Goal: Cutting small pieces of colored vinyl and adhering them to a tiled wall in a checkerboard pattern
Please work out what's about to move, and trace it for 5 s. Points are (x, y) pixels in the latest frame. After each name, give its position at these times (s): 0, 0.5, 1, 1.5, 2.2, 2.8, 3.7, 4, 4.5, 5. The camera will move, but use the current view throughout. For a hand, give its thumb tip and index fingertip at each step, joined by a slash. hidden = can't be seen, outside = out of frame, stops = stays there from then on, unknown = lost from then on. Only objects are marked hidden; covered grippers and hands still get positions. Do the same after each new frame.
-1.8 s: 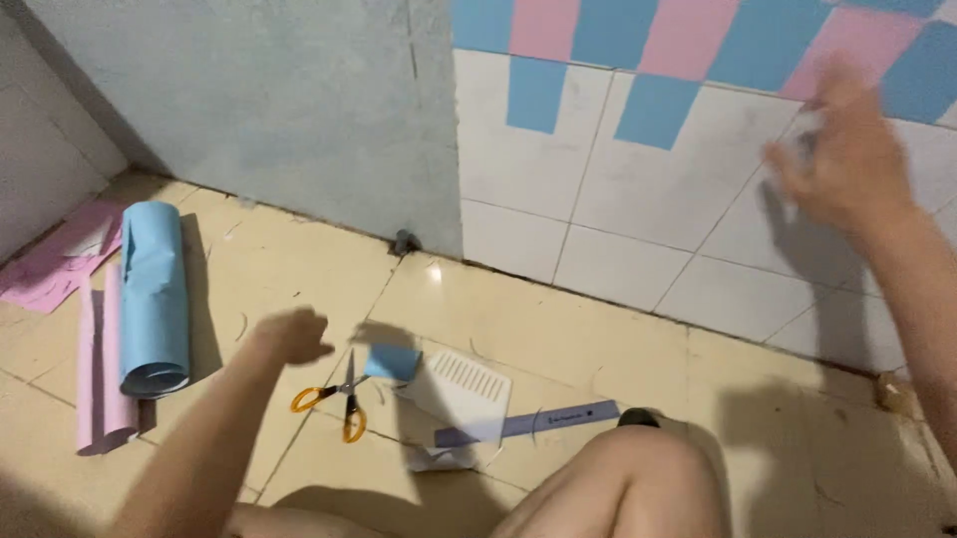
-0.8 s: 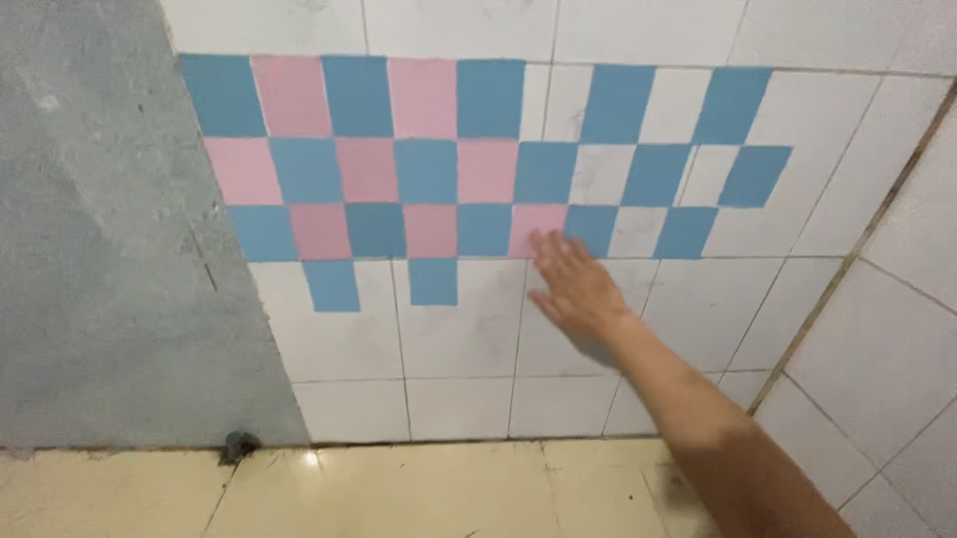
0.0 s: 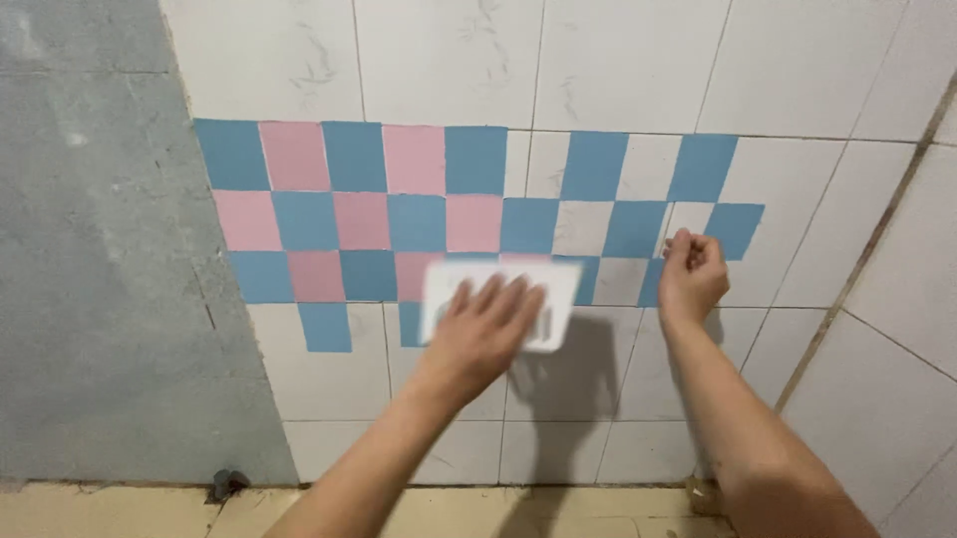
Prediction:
white plastic scraper: (501, 303) (510, 303) (507, 365) (508, 344) (442, 328) (402, 130) hidden hidden hidden outside
left hand: (496, 323)/(534, 294) (537, 321)/(549, 299) (515, 382)/(538, 352) (522, 355)/(545, 340) (474, 341)/(492, 318) (436, 147)/(453, 124) outside (365, 462)/(374, 428) outside outside
right hand: (678, 234)/(678, 240) (601, 213)/(620, 165) (590, 226)/(596, 157) (608, 227)/(608, 150) (607, 234)/(614, 155) (607, 234)/(616, 156) (523, 253)/(526, 254) (420, 359)/(422, 363) outside (383, 529)/(369, 513)

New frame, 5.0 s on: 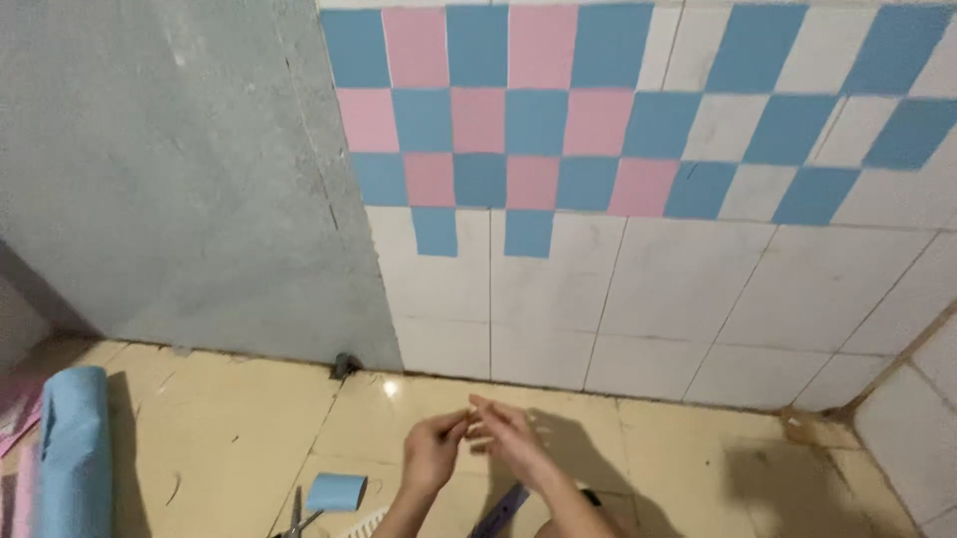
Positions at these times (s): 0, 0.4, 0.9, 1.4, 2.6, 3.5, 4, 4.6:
purple ruler: (501, 513) (501, 513) (501, 513) outside (431, 535) (460, 511) stops
left hand: (464, 428)/(466, 417) (490, 399)/(498, 389) (441, 406)/(432, 422) outside outside (406, 501)/(415, 495) (437, 531)/(435, 512) (413, 491)/(421, 514)
right hand: (481, 408)/(465, 395) (508, 392)/(500, 381) (470, 427)/(467, 413) outside (502, 496)/(507, 491) (438, 442)/(436, 470) (429, 442)/(404, 503) (413, 450)/(362, 513)

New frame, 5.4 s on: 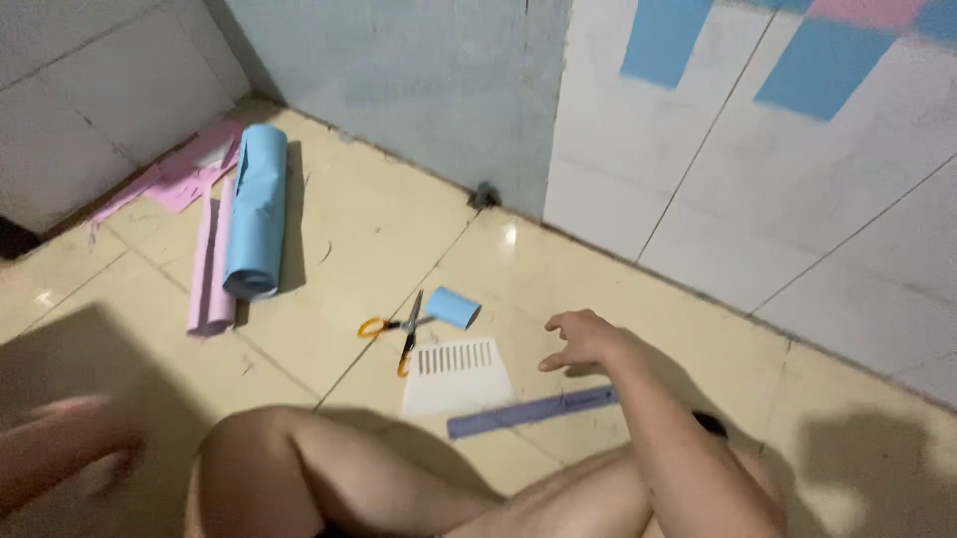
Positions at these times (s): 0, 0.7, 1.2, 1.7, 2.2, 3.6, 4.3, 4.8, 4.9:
purple ruler: (534, 411) (586, 320) (587, 329) (636, 368) stops
curled blue vinyl piece: (453, 308) (453, 308) (477, 305) (559, 275) (703, 264) (544, 248) (544, 223) (553, 269) (551, 269)
left hand: (270, 382)/(261, 372) (413, 400)/(399, 363) (455, 307)/(480, 286) (568, 262)/(550, 282) (622, 246)/(630, 257) (496, 252)/(504, 220) (551, 261)/(552, 242) (533, 302)/(535, 282) (532, 305)/(536, 285)
right hand: (546, 370)/(555, 331) (599, 332)/(595, 325) (601, 330)/(589, 320) (565, 285)/(565, 270) (656, 315)/(708, 220) (564, 293)/(572, 221) (568, 260)/(567, 240) (538, 283)/(541, 285) (536, 284)/(538, 289)

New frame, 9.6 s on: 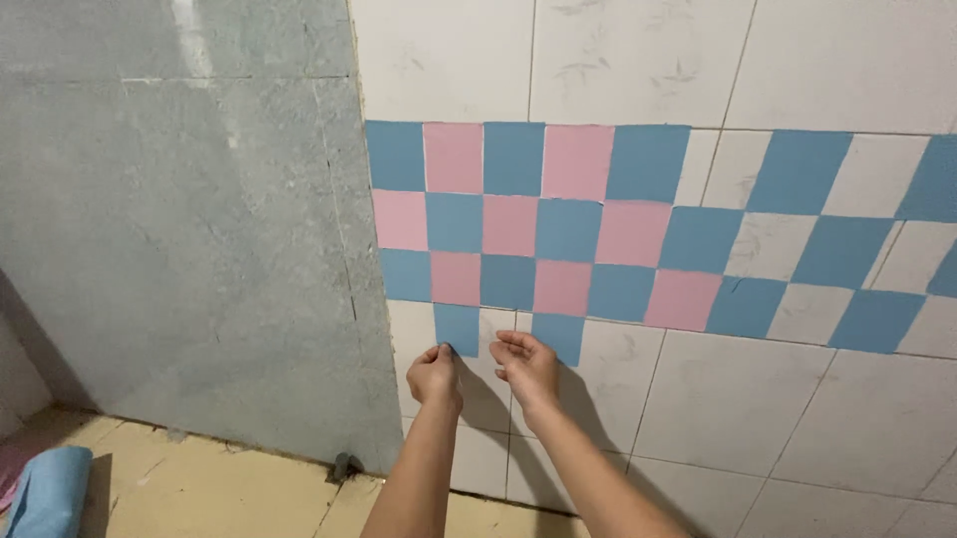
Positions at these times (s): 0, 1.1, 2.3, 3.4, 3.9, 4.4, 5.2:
flat blue vinyl rectangle: (456, 330) (432, 402) outside (363, 529) (363, 525) (356, 532) (356, 534)
left hand: (449, 348)/(442, 350) (422, 431)/(402, 425) outside outside outside outside outside
right hand: (491, 348)/(499, 337) (453, 377)/(459, 368) outside outside/(426, 495) outside/(422, 503) outside/(414, 514) outside/(415, 516)

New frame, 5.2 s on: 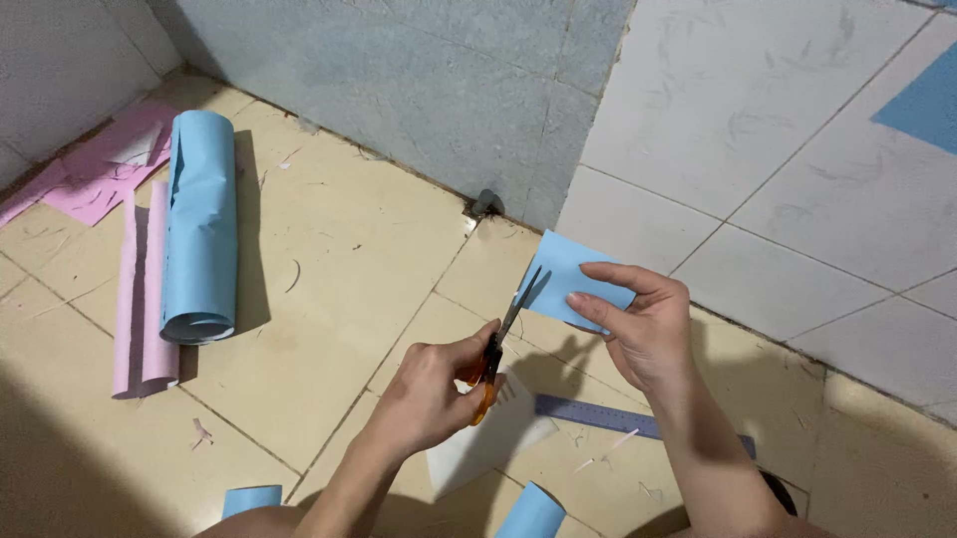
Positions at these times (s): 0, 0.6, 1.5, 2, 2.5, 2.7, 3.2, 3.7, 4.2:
orange-handled scissors: (495, 342) (493, 341) (490, 342) (490, 336) (490, 335) (490, 335) (490, 335) (484, 339) (391, 354)
left hand: (496, 385)/(501, 342) (497, 383)/(499, 337) (498, 388)/(486, 324) (497, 381)/(494, 328) (495, 379)/(498, 330) (495, 379)/(500, 327) (499, 376)/(496, 324) (480, 389)/(483, 321) (377, 381)/(377, 368)
right hand: (580, 307)/(585, 273) (577, 308)/(583, 274) (572, 309)/(575, 278) (568, 312)/(572, 279) (565, 312)/(570, 278) (567, 309)/(571, 278) (563, 311)/(568, 279) (550, 312)/(564, 277) (562, 307)/(579, 267)

